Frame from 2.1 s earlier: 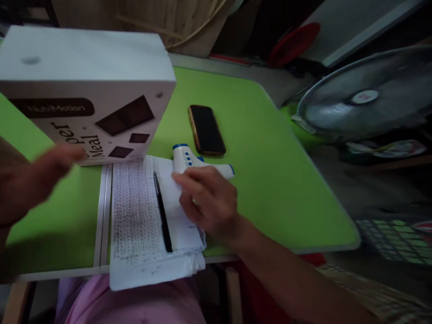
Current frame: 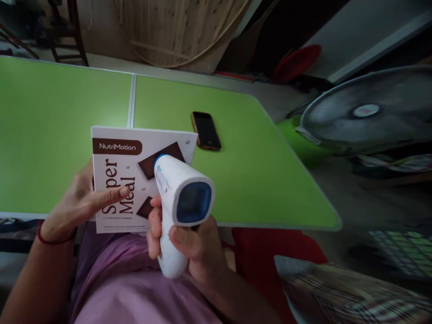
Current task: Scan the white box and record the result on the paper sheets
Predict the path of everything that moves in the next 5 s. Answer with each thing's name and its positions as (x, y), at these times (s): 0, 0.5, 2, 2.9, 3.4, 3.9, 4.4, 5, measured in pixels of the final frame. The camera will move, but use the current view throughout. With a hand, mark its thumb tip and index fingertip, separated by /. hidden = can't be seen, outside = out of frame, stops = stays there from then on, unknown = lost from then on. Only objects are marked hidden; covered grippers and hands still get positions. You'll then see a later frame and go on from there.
white Super Meal box: (139, 179) (138, 180) (120, 107) stops
white and blue handheld scanner: (179, 207) (179, 206) (188, 155) (198, 153) stops
black pen: (170, 187) (170, 187) (170, 187) (165, 186) (208, 172) stops
left hand: (132, 192)/(128, 167) (133, 193)/(129, 170) (123, 134)/(99, 104) (135, 174)/(139, 158) (166, 201)/(162, 185) (163, 200)/(162, 185) stops
right hand: (164, 229)/(152, 219) (161, 230)/(152, 228) (194, 164)/(185, 150) (174, 172)/(168, 178) (179, 169)/(180, 167) stops

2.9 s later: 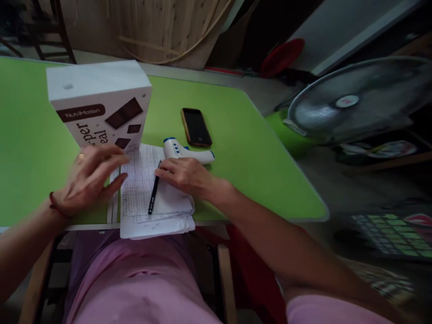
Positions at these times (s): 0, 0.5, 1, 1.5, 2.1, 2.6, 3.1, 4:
black pen: (155, 188) (197, 173) (195, 172) (194, 173) (196, 173) stops
left hand: (122, 179)/(125, 161) (157, 204)/(152, 188) (153, 203)/(153, 187) stops
right hand: (163, 173)/(158, 179) (168, 171)/(169, 168) (168, 168)/(168, 171) (168, 168)/(168, 172) (170, 169)/(169, 171) (169, 168)/(169, 171) stops

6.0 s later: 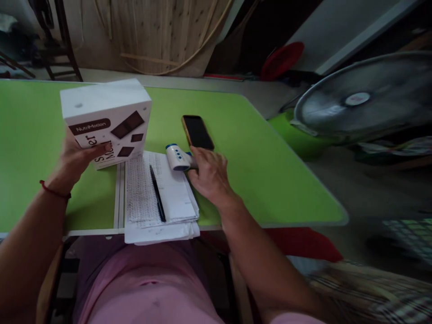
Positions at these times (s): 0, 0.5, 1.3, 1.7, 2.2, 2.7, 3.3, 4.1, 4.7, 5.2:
white Super Meal box: (108, 123) (105, 132) (120, 162) (120, 162) (119, 162) (119, 162) (102, 123) (102, 122) (106, 121) (106, 121)
white and blue handheld scanner: (181, 159) (195, 146) (142, 184) (136, 183) (136, 182) (135, 182) (179, 150) (187, 158) stops
black pen: (157, 193) (157, 193) (157, 193) (157, 193) (157, 193) (157, 193) (157, 193) (157, 193) (162, 194) (220, 175)
left hand: (115, 147)/(103, 128) (96, 139)/(98, 130) (107, 162)/(109, 157) (109, 163)/(117, 148) (110, 163)/(118, 148) (108, 163)/(116, 147) (100, 150)/(91, 121) (110, 148)/(95, 123) unknown
right hand: (194, 168)/(188, 148) (191, 166)/(197, 144) (130, 200)/(132, 190) (126, 197)/(127, 191) (122, 195)/(126, 189) (122, 195)/(126, 189) (176, 180)/(175, 156) (195, 167)/(187, 153) (161, 175)/(152, 179) (179, 173)/(181, 172)

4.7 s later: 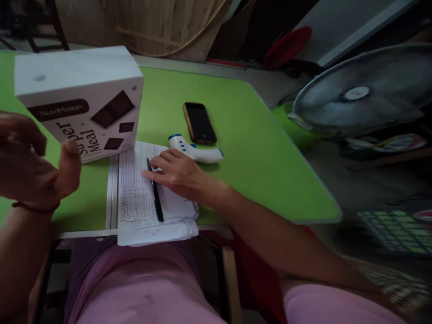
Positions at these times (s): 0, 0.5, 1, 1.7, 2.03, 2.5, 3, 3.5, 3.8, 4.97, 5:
black pen: (155, 190) (218, 171) (205, 175) stops
right hand: (155, 170)/(145, 174) (175, 169)/(177, 168) (169, 170)/(170, 172) (167, 172)/(168, 175) (168, 172)/(169, 175) stops

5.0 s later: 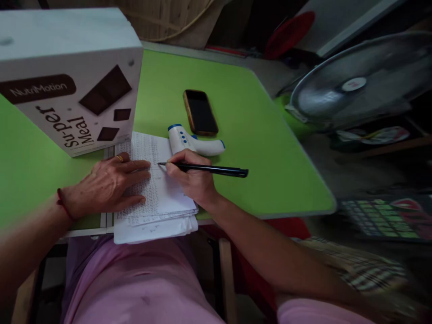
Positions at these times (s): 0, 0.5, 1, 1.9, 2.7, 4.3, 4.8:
white Super Meal box: (74, 83) (74, 83) (68, 89) (87, 129) (83, 145) (62, 87) (70, 90)
white and blue handheld scanner: (192, 143) (192, 143) (181, 142) (174, 180) (94, 178) (191, 142) (185, 144)
black pen: (203, 168) (188, 184) (157, 183) stops
left hand: (144, 197)/(148, 177) (141, 189)/(148, 174) (70, 117)/(29, 58) (57, 128)/(71, 111) (67, 147)/(82, 125) (70, 129)/(47, 77) (83, 138)/(61, 94)
right hand: (169, 163)/(169, 167) (169, 165)/(158, 163) (191, 156)/(184, 131) (144, 211)/(146, 187) (69, 196)/(96, 193) (192, 155)/(189, 132) (194, 157)/(186, 136)

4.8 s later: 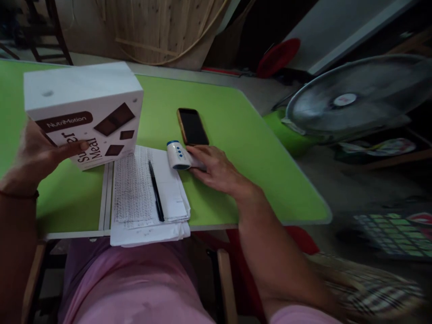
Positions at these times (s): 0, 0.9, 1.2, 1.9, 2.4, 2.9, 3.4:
black pen: (156, 191) (206, 169) (199, 179) (194, 181) stops
left hand: (95, 152)/(80, 118) (143, 198)/(146, 184) stops
right hand: (191, 168)/(183, 149) (171, 173)/(171, 171) (167, 175)/(169, 176) (165, 177)/(162, 179) stops

